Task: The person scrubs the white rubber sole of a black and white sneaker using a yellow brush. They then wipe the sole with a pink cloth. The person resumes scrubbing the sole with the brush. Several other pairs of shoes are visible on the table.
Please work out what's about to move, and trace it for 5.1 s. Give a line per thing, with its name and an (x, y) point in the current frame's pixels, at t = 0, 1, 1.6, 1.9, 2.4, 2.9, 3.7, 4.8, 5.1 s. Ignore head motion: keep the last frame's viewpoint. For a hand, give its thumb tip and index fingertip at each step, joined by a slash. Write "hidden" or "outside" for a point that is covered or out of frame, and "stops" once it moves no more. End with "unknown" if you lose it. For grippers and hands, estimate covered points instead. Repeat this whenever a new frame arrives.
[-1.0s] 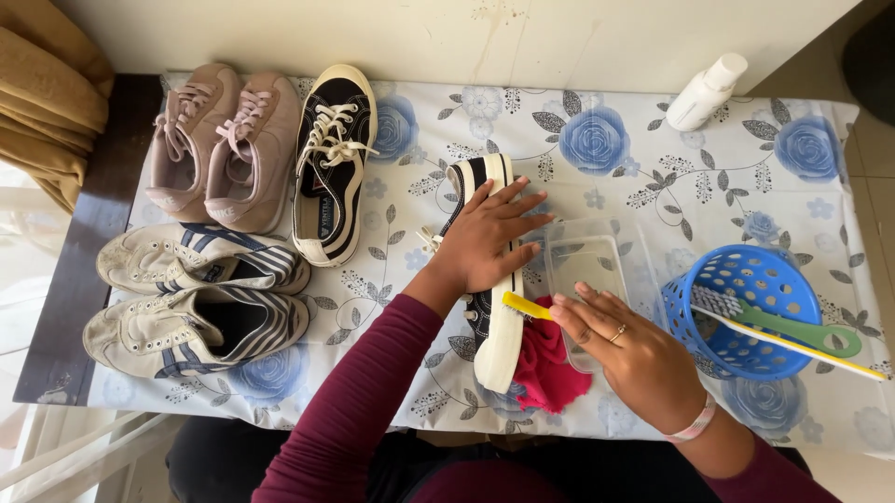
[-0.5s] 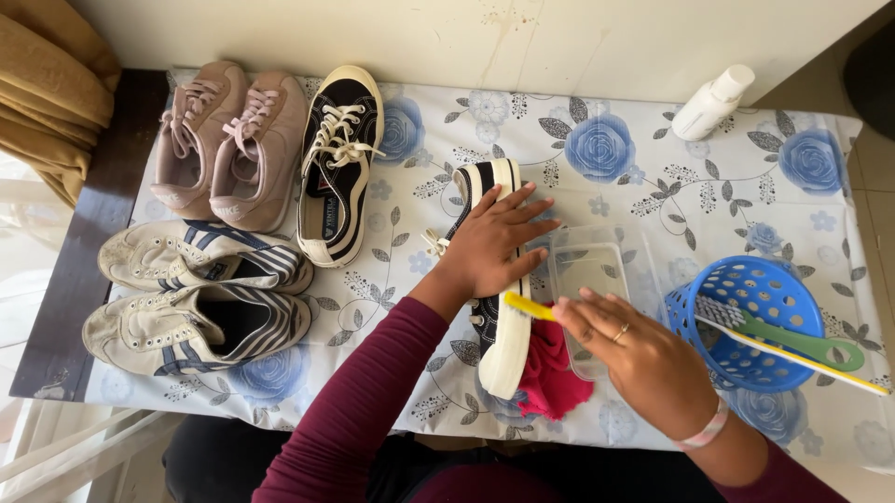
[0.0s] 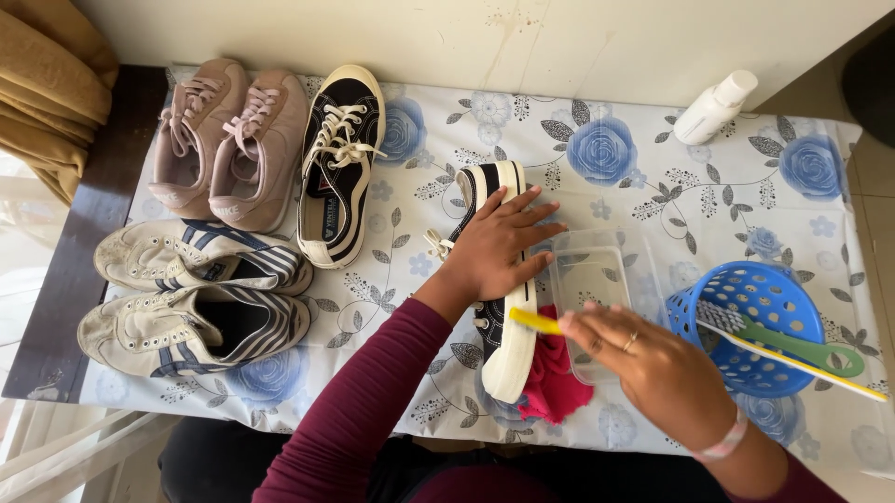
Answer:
yellow brush: (538, 323) (532, 349) (533, 346) (532, 335) (535, 316) (535, 321) (519, 370) (540, 335) (528, 371)
right hand: (616, 340)/(567, 324) (600, 376)/(559, 355) (615, 367)/(561, 350) (609, 362)/(560, 340) (619, 339)/(565, 320) (605, 347)/(565, 327) (581, 391)/(543, 372) (614, 346)/(567, 333) (596, 384)/(553, 371)

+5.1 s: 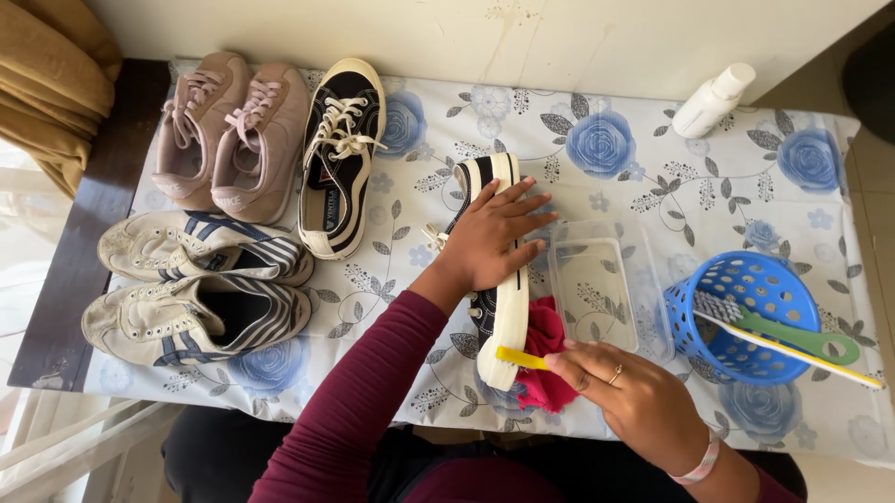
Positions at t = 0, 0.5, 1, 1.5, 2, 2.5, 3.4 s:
yellow brush: (526, 359) (535, 359) (531, 357) (537, 301) (543, 297) (543, 307) (533, 342)
right hand: (593, 372)/(550, 358) (583, 370)/(558, 356) (589, 365)/(554, 355) (603, 326)/(564, 307) (614, 320)/(570, 298) (614, 330)/(570, 307) (625, 359)/(562, 343)

